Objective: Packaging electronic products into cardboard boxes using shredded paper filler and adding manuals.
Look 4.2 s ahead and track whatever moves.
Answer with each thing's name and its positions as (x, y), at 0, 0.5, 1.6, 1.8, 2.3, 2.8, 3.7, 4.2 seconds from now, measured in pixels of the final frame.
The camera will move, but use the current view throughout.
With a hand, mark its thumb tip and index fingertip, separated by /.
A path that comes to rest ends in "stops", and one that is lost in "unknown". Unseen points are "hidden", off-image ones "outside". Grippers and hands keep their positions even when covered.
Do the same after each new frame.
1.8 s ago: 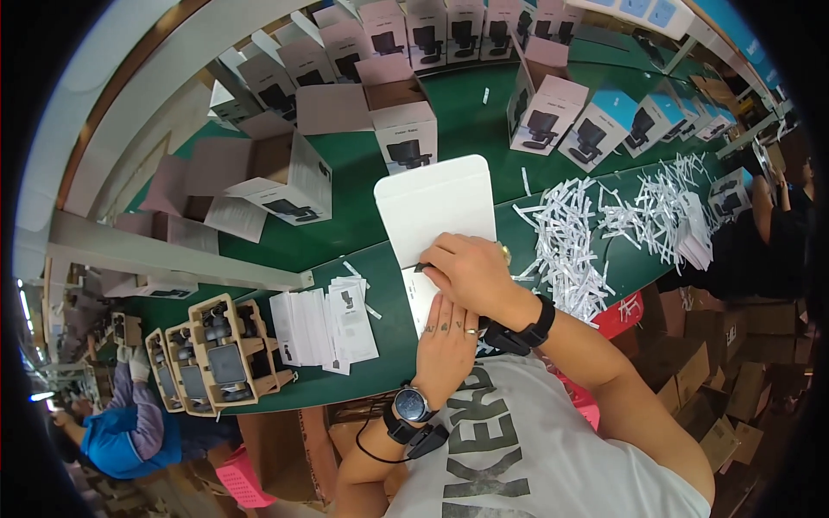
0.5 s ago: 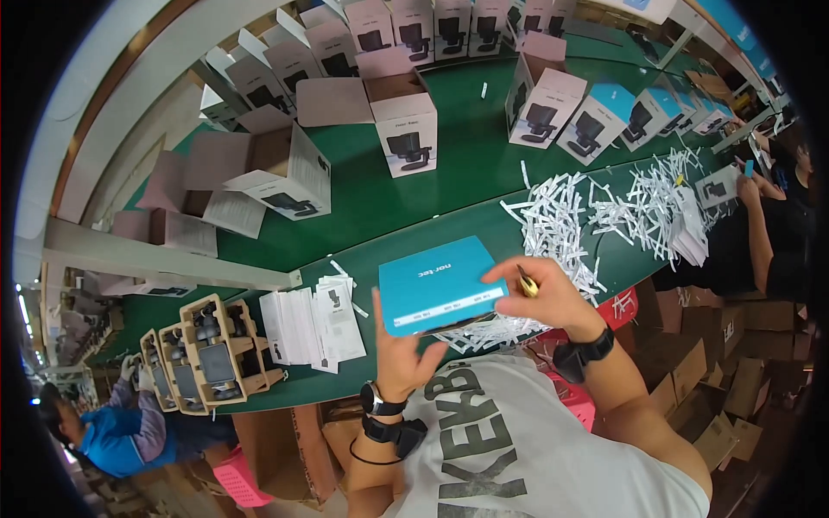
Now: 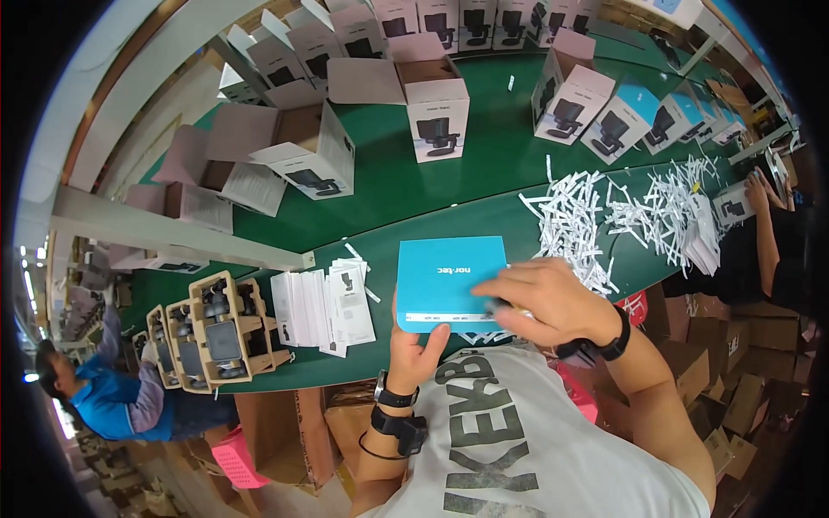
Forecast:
white product box with blue lid: (451, 281) (447, 287) (437, 278) (434, 284) (427, 281) (420, 282) (373, 135) (392, 119)
yellow utility knife: (508, 306) (422, 279) (509, 325) (500, 332) (475, 336) (472, 326) (549, 268) (533, 295)
left hand: (443, 331)/(440, 311) (446, 334)/(444, 309) (426, 328)/(410, 299) (423, 336)/(409, 306) (450, 325)/(442, 276) (441, 322)/(435, 272) (409, 160)/(367, 130) (337, 210)/(325, 174)
right hand: (495, 323)/(482, 301) (416, 313)/(401, 305) (483, 320)/(483, 298) (489, 323)/(483, 304) (466, 325)/(457, 308) (462, 318)/(455, 304) (530, 271)/(531, 260) (523, 265)/(519, 256)

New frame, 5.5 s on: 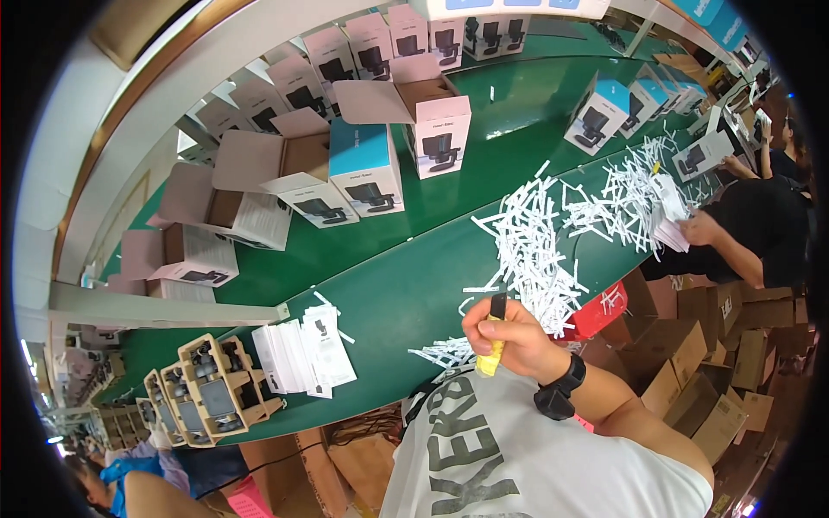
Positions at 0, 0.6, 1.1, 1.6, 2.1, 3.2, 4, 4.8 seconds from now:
white product box with blue lid: (312, 181) (318, 181) (355, 279) (407, 300) (426, 299) (414, 307) stops
yellow utility knife: (492, 337) (516, 360) (519, 307) (470, 287) (504, 308) (498, 300) (471, 277) (462, 279)
white folded paper manual: (328, 347) (328, 347) (328, 347) (328, 347) (315, 332) hidden hidden hidden
left hand: (281, 314)/(266, 293) (302, 189)/(298, 154) (332, 344)/(339, 324) (322, 375)/(299, 365) (323, 347)/(315, 348) (379, 350)/(355, 320) (442, 347)/(420, 295) (441, 347)/(418, 296)
right hand: (485, 328)/(469, 325) (506, 343)/(491, 342) (496, 316)/(491, 297) (446, 284)/(458, 281) (482, 310)/(485, 304) (486, 304)/(477, 297) (461, 280)/(463, 270) (449, 286)/(452, 272)

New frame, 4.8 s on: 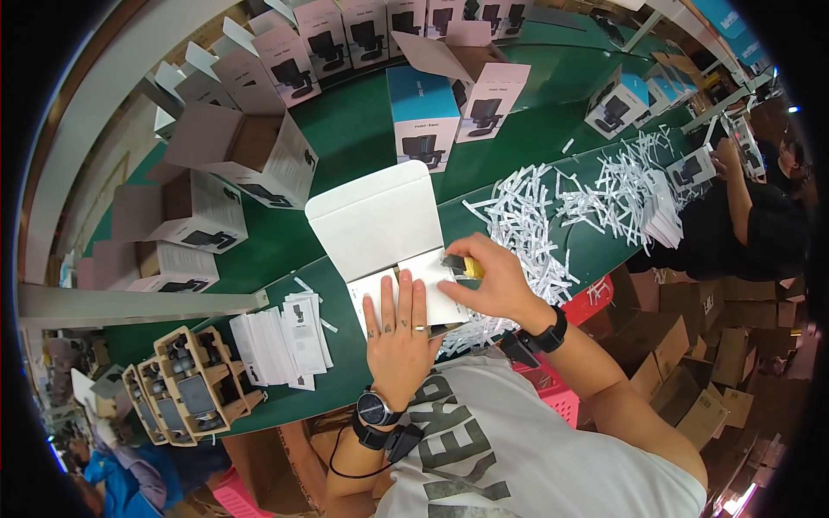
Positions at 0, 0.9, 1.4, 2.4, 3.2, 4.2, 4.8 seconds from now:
white product box with blue lid: (408, 287) (392, 299) (391, 294) (369, 319) (362, 328) (367, 315) (376, 310)
yellow utility knife: (465, 265) (395, 272) (364, 307) (422, 332) (361, 354) (450, 350) (437, 351)
left hand: (439, 337)/(417, 283) (428, 341)/(426, 310) (427, 345)/(425, 318) (393, 356)/(387, 337) (389, 362)/(379, 334) (374, 363)/(348, 334) (398, 348)/(384, 300)
right hand: (451, 272)/(454, 258) (370, 290)/(369, 282) (373, 305)/(363, 289) (410, 341)/(402, 321) (366, 368)/(353, 356) (438, 339)/(427, 326) (427, 344)/(415, 331)

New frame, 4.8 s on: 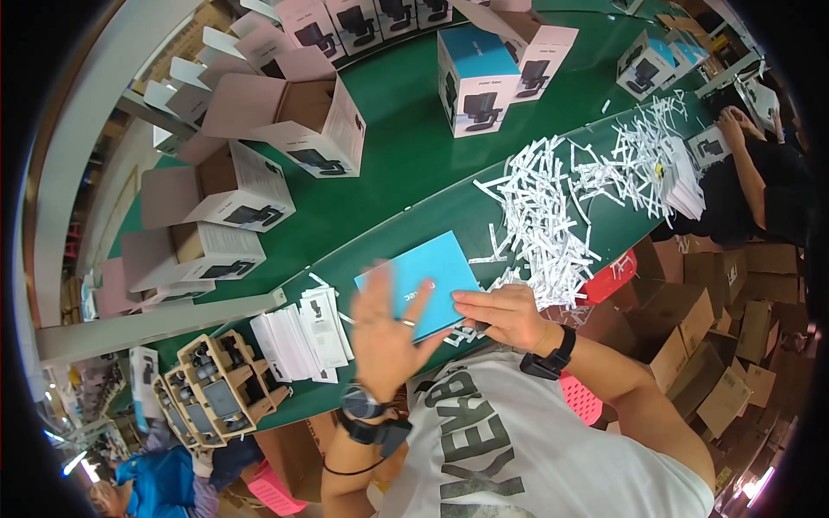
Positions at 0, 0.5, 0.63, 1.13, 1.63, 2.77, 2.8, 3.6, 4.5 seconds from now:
white product box with blue lid: (420, 287) (428, 267) (438, 268) (443, 100) (450, 70) stops
white product box with blue lid: (320, 126) (320, 126) (320, 126) (320, 126) (320, 122) (459, 245) (459, 247) (432, 271) (427, 274)
yellow utility knife: (482, 326) (484, 303) (494, 294) (558, 256) (559, 320) hidden hidden (536, 260) (490, 234)
left hand: (441, 326)/(425, 276) (434, 323)/(404, 269) (427, 338)/(404, 277) (433, 132)/(391, 97) (304, 134)/(313, 111) (288, 355)/(279, 354) (285, 357)/(276, 354) (393, 353)/(337, 314) (465, 328)/(438, 277)
right hand: (471, 320)/(460, 307) (468, 302)/(460, 288) (475, 299)/(466, 289) (545, 248)/(538, 238) (547, 305)/(544, 301) (489, 274)/(487, 245) (489, 273)/(487, 245) (505, 280)/(498, 252) (476, 234)/(482, 227)

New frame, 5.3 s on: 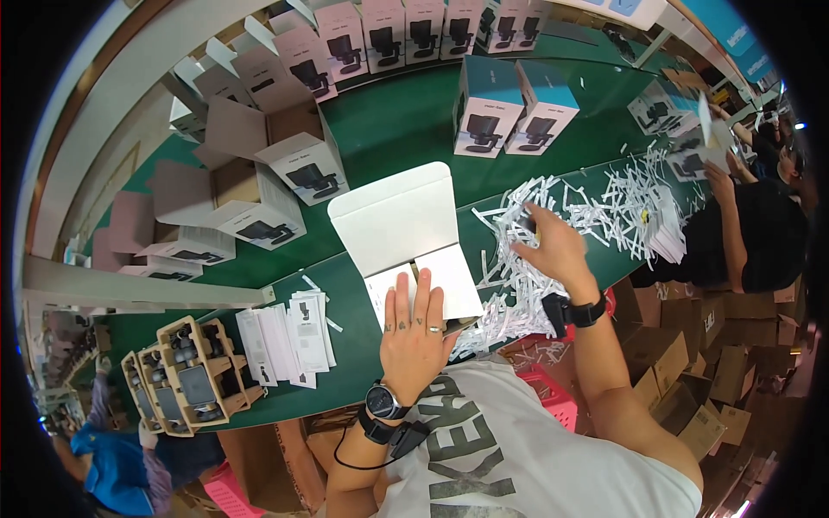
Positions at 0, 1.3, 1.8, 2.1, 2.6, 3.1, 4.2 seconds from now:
white product box with blue lid: (421, 287) (403, 295) (398, 307) (390, 313) (389, 319) (380, 324) (367, 310)
yellow utility knife: (532, 227) (498, 235) (484, 314) (463, 346) (364, 310) (375, 347) (433, 357)
left hand: (453, 336)/(437, 286) (420, 338)/(417, 299) (403, 360)/(395, 325) (386, 359)/(386, 345) (386, 365)/(389, 342) (381, 364)/(378, 337) (368, 364)/(359, 334)
right hand: (513, 239)/(516, 228) (478, 240)/(480, 200) (448, 336)/(440, 297) (445, 353)/(432, 324) (348, 353)/(340, 343) (379, 350)/(369, 337) (425, 347)/(411, 333)

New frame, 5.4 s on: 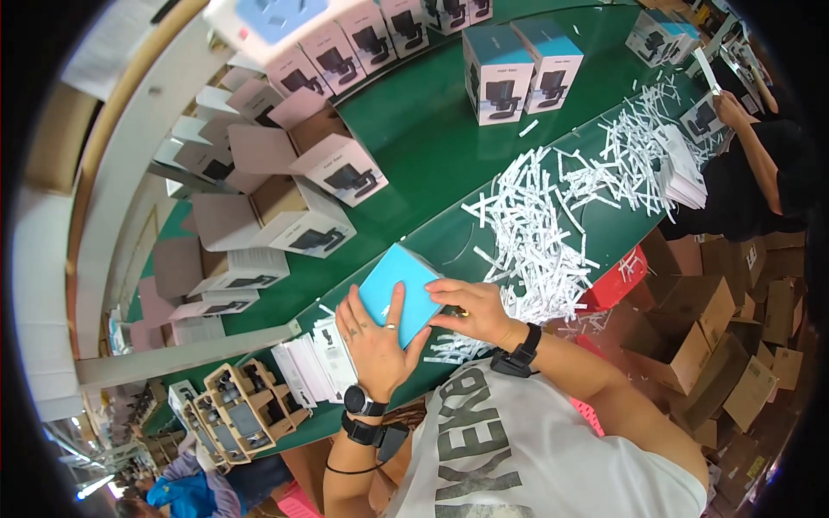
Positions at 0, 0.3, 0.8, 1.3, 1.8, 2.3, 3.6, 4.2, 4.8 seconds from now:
white product box with blue lid: (402, 295) (420, 290) (464, 98) (466, 78) stops
white product box with blue lid: (298, 216) (298, 216) (298, 216) (318, 214) (448, 276) (466, 297) (466, 297) (452, 290) (453, 289)
yellow utility knife: (455, 312) (462, 287) (578, 287) (587, 293) (515, 236) (573, 271) (568, 300) (510, 268) (508, 238)
left hand: (427, 333)/(403, 289) (417, 336)/(399, 289) (467, 115)/(443, 86) (309, 180)/(300, 182) (413, 357)/(416, 328) (359, 359)/(341, 360) (458, 348)/(347, 339) (508, 322)/(465, 279) unknown
right hand: (439, 315)/(434, 301) (451, 293)/(440, 282) (566, 260)/(556, 261) (580, 271)/(571, 272) (497, 254)/(492, 229) (556, 285)/(546, 268) (543, 297)/(539, 300) (490, 291)/(489, 251) (497, 244)/(496, 234)

